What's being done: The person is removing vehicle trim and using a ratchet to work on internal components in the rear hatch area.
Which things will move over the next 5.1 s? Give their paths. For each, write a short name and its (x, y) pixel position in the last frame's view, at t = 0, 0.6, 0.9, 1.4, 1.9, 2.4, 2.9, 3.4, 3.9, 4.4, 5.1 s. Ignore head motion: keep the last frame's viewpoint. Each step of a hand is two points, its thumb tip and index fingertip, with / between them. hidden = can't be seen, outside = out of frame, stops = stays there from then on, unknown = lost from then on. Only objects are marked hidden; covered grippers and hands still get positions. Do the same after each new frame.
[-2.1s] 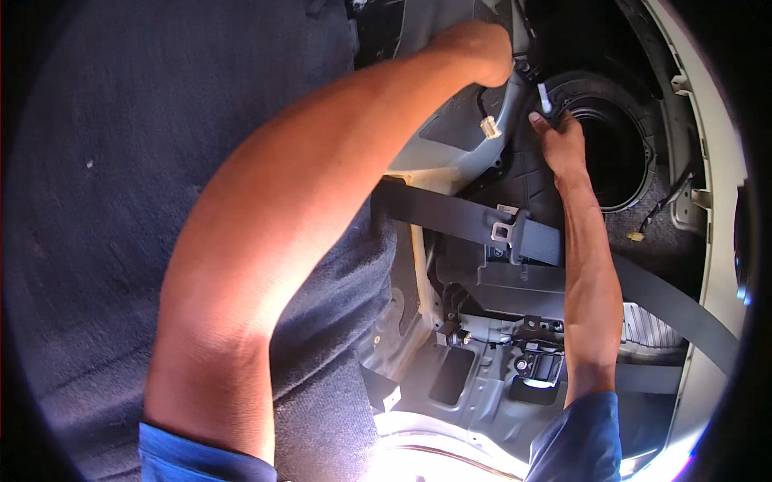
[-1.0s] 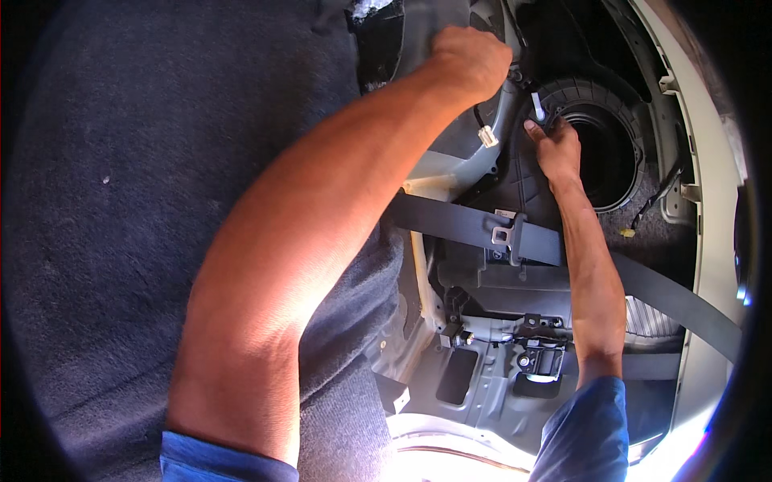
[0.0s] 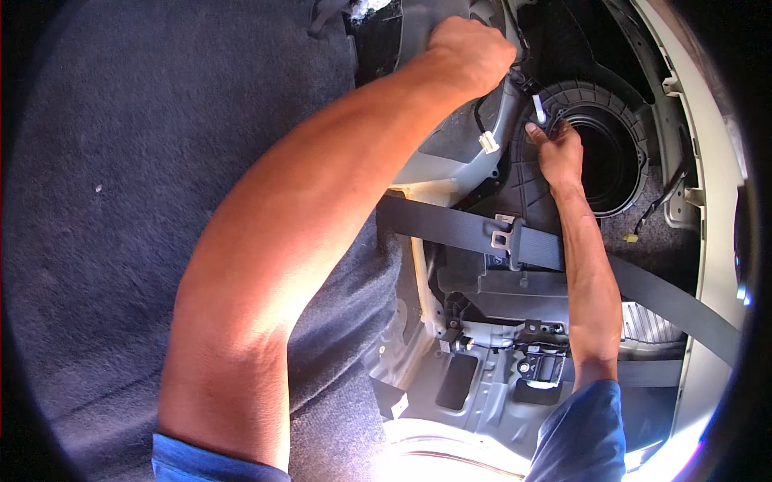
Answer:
long metal socket extension bar: hidden hidden hidden hidden hidden (506, 68) (498, 54) (492, 45) (487, 52) (488, 44) (477, 48)
left hand: (483, 66)/(489, 65) (489, 62)/(494, 52) (487, 57)/(493, 50) (485, 61)/(488, 57) (494, 58)/(487, 60) (502, 59)/(487, 50) (487, 46)/(483, 42) (499, 28)/(456, 32) (479, 50)/(472, 31) (464, 29)/(472, 23) (453, 37)/(451, 25)
right hand: (530, 126)/(542, 128) (534, 127)/(547, 124) (533, 126)/(544, 121) (534, 127)/(550, 130) (533, 126)/(546, 127) (525, 127)/(546, 129) (518, 58)/(473, 51) (500, 49)/(483, 43) (499, 46)/(480, 50) (502, 48)/(480, 46) (495, 43)/(473, 42)

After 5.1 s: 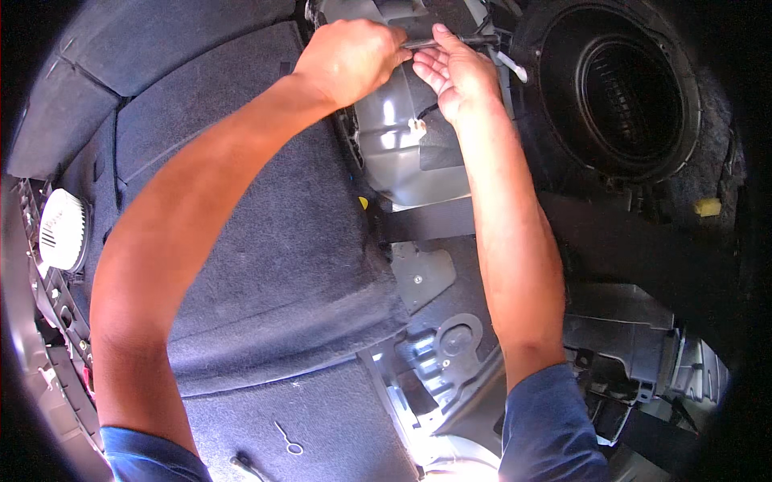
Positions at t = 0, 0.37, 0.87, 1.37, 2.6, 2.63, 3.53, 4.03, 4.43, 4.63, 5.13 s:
left hand: (389, 55)/(385, 44) (415, 53)/(392, 64) (418, 41)/(398, 60) (420, 59)/(398, 64) (402, 59)/(387, 82) (400, 58)/(386, 79) (404, 58)/(385, 46) (406, 51)/(389, 40) (410, 39)/(396, 52) (400, 50)/(394, 41) (396, 56)/(379, 48)
right hand: (438, 26)/(429, 38) (440, 33)/(426, 42) (443, 40)/(427, 50) (455, 30)/(447, 37) (435, 38)/(428, 47) (435, 37)/(426, 46) (442, 25)/(435, 39) (450, 22)/(437, 34) (451, 26)/(439, 32) (446, 27)/(437, 36) (440, 27)/(430, 39)

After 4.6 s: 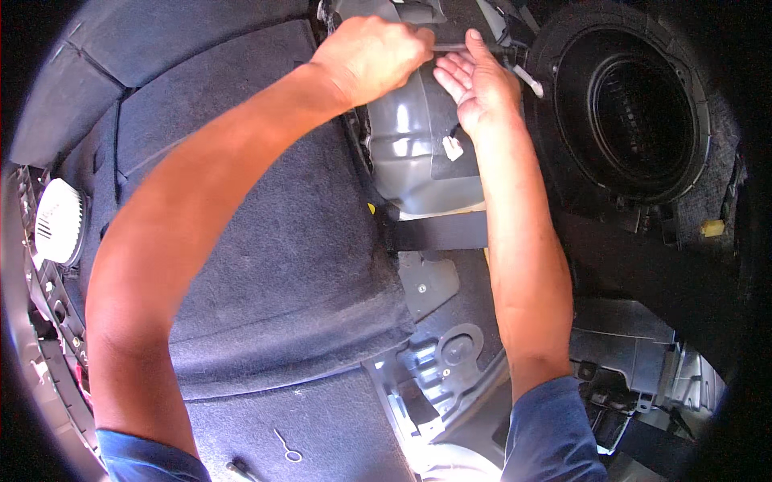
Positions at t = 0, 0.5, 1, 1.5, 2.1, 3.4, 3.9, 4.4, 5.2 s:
long metal socket extension bar: (449, 48) (441, 52) (444, 54) (442, 50) (445, 49) (449, 52) (436, 79) (335, 297) (487, 431)
left hand: (420, 57)/(414, 48) (416, 63)/(398, 54) (415, 71)/(401, 69) (427, 64)/(413, 70) (427, 67)/(410, 65) (417, 74)/(424, 53) (306, 191)/(309, 157) (264, 240)/(271, 221) (339, 408)/(354, 394)
right hand: (466, 36)/(456, 45) (461, 36)/(449, 47) (465, 35)/(448, 44) (470, 39)/(457, 47) (472, 38)/(457, 45) (472, 44)/(452, 51) (448, 58)/(441, 65) (346, 253)/(321, 245) (511, 418)/(499, 402)

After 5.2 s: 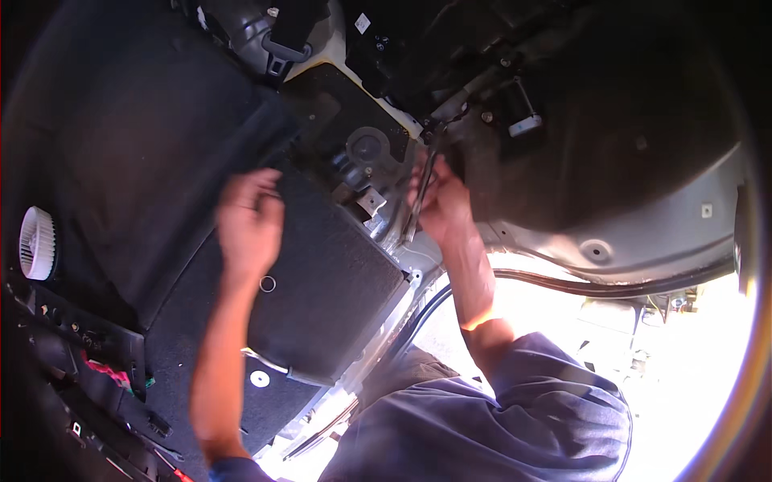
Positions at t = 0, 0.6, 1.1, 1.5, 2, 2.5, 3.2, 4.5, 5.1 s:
long metal socket extension bar: (422, 189) (453, 99) (457, 94) (455, 93) (455, 91) (460, 87) (459, 81) hidden hidden
left hand: (265, 193)/(268, 171) (448, 113)/(437, 105) (447, 109)/(439, 103) (439, 117)/(434, 109) (440, 111)/(437, 107) (446, 100)/(440, 94) (453, 100)/(443, 95) (414, 117)/(399, 113) (449, 137)/(445, 140)
right hand: (430, 162)/(413, 158) (476, 83)/(457, 79) (472, 84)/(453, 77) (468, 81)/(452, 78) (471, 82)/(455, 77) (478, 86)/(457, 73) (483, 72)/(464, 70) (434, 79)/(422, 74) (485, 103)/(476, 83)

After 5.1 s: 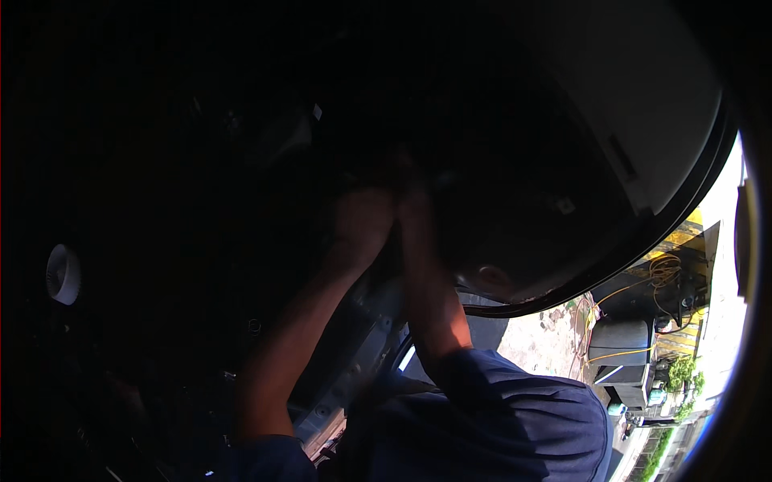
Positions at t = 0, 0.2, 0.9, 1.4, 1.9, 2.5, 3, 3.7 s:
long metal socket extension bar: hidden hidden (356, 247) (355, 224) (356, 217) (353, 220) (328, 229) (287, 274)
left hand: (384, 201)/(383, 204) (361, 175)/(361, 178) (345, 255)/(340, 258) (345, 244)/(341, 244) (347, 222)/(347, 232) (347, 234)/(345, 239) (263, 295)/(263, 282) (209, 421)/(202, 413)
right hand: (415, 164)/(402, 150) (398, 157)/(383, 150) (365, 239)/(357, 222) (367, 209)/(360, 210) (369, 205)/(359, 206) (366, 208)/(360, 213) (323, 229)/(319, 232) (287, 282)/(295, 272)

